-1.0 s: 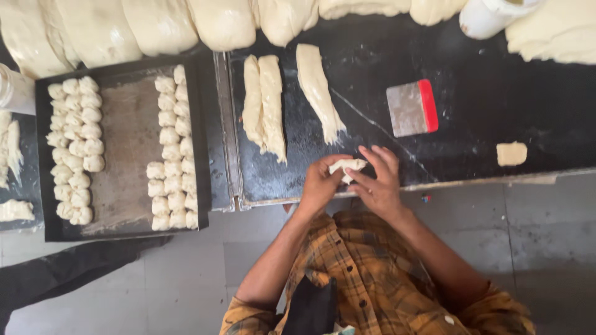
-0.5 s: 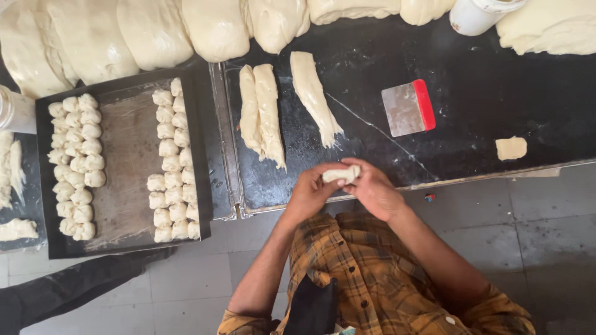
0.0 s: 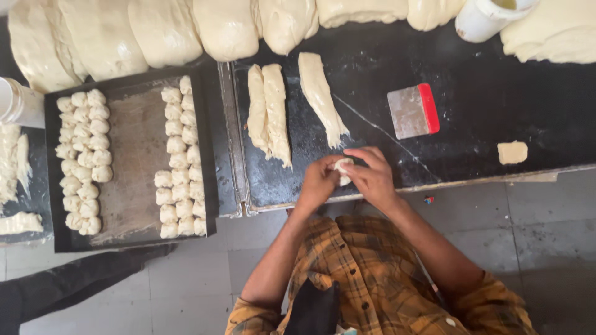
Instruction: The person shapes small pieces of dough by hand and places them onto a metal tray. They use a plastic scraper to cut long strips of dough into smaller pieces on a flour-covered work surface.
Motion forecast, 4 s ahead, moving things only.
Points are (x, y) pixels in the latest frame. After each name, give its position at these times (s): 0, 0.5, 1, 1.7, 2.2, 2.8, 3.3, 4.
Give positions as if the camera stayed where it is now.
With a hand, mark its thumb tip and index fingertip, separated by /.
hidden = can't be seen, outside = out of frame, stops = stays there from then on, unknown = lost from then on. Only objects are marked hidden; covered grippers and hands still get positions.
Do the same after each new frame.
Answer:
small dough piece: (344, 170) (326, 155) (302, 162) (320, 155) (320, 164) (236, 174) (164, 164) (156, 161)
left hand: (342, 171)/(349, 159) (321, 155)/(324, 145) (300, 160)/(301, 150) (317, 163)/(323, 142) (323, 169)/(330, 154) (203, 189)/(222, 169) (202, 205)/(211, 195) (255, 190)/(265, 184)
right hand: (345, 171)/(342, 164) (354, 153)/(354, 141) (335, 160)/(330, 151) (330, 158)/(319, 152) (322, 171)/(318, 165) (241, 176)/(229, 170) (170, 173)/(153, 155) (262, 77)/(267, 53)

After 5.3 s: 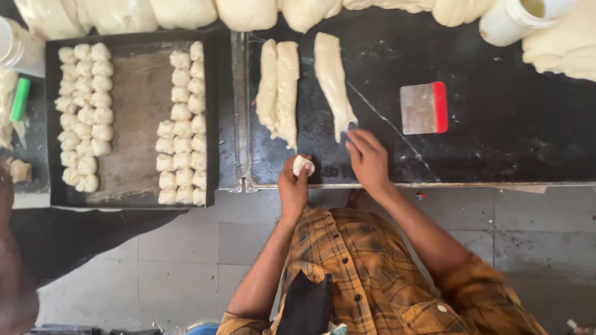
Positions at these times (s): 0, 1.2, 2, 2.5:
small dough piece: (302, 166) (323, 166) (326, 176) (314, 175)
left hand: (308, 165)/(308, 158) (324, 168)/(321, 143) (320, 179)/(333, 165) (316, 181)/(315, 163)
right hand: (348, 144)/(350, 134) (335, 170)/(337, 155) (336, 168)/(321, 151) (315, 167)/(312, 161)

